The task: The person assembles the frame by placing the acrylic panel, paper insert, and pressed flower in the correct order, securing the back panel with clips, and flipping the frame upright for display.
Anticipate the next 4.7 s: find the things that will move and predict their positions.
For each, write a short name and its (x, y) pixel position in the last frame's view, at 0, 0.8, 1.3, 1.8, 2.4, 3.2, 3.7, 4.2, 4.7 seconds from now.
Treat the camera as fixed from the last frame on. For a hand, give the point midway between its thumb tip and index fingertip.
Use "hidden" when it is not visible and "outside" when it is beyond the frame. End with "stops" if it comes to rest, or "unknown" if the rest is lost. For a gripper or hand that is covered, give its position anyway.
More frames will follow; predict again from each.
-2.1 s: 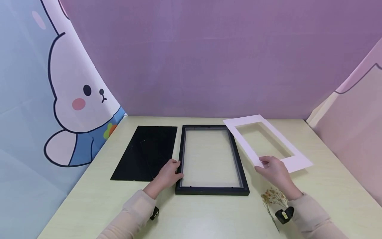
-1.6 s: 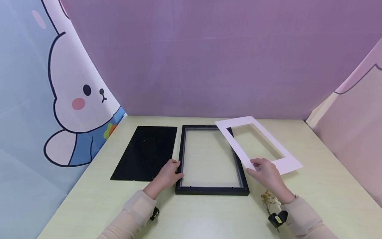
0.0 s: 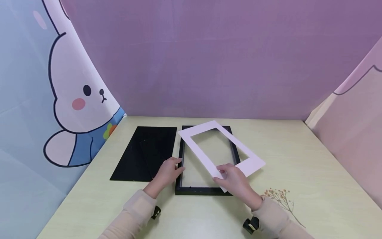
white paper mat: (220, 149) (212, 152) (209, 151) (211, 154) (213, 156) (211, 155) (210, 154) stops
left hand: (182, 163) (192, 162) (191, 163) (187, 164) (185, 163) (183, 158) stops
right hand: (214, 175) (207, 177) (204, 177) (237, 157) (245, 162) (240, 166) (237, 164) stops

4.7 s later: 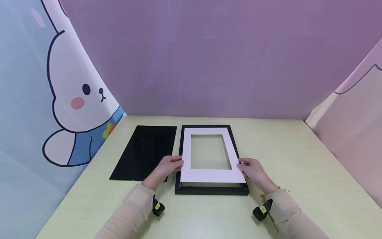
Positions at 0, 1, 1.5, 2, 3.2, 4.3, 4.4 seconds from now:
white paper mat: (210, 151) (209, 153) (210, 154) (209, 154) (209, 154) (210, 160) (210, 160)
left hand: (181, 160) (182, 162) (182, 162) (181, 164) (179, 170) (179, 175) (179, 175)
right hand: (237, 163) (235, 166) (236, 166) (238, 166) (237, 167) (239, 174) (239, 174)

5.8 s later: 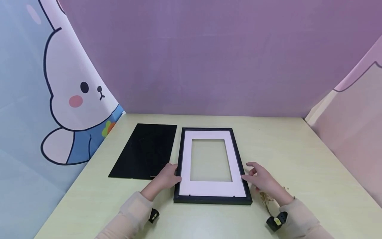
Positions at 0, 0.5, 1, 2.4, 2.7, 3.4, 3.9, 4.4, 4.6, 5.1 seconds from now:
branched pressed flower sprig with orange buds: (271, 198) (271, 198) (271, 198) (284, 199) (284, 199) (284, 190) (275, 172) (253, 162) (244, 161) (230, 158)
right hand: (243, 170) (255, 171) (270, 179) (287, 199) (288, 199) (288, 191) (277, 172) (255, 163) (246, 163) (233, 160)

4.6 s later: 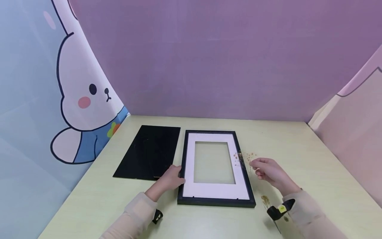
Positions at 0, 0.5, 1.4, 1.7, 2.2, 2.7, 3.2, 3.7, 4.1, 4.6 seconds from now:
branched pressed flower sprig with orange buds: (248, 162) (234, 159) (223, 162) (219, 166) stops
right hand: (249, 166) (235, 162) (225, 164) (225, 164) (228, 171) (232, 180) (233, 178) (248, 178) (257, 185) (265, 196)

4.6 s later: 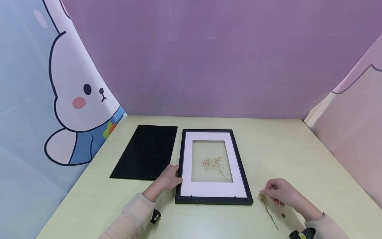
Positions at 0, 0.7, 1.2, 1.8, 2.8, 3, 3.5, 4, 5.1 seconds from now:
yellow pressed flower with single stem: (266, 208) (266, 208) (268, 208) (267, 207) (267, 197) (267, 193) (258, 180) (243, 167) (229, 160)
right hand: (262, 194) (268, 205) (269, 212) (271, 210) (267, 199) (266, 197) (258, 185) (242, 170) (227, 162)

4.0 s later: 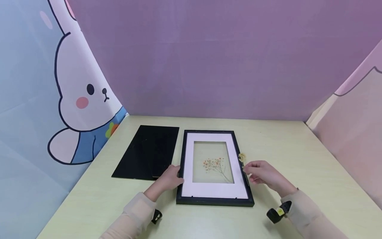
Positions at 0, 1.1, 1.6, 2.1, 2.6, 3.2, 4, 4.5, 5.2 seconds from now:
yellow pressed flower with single stem: (244, 168) (230, 161) (228, 161) (228, 161) (228, 164) (228, 164) (228, 164) (228, 165) (227, 161)
right hand: (243, 172) (228, 163) (226, 163) (228, 163) (228, 163) (232, 169) (231, 170) (232, 177) (230, 171)

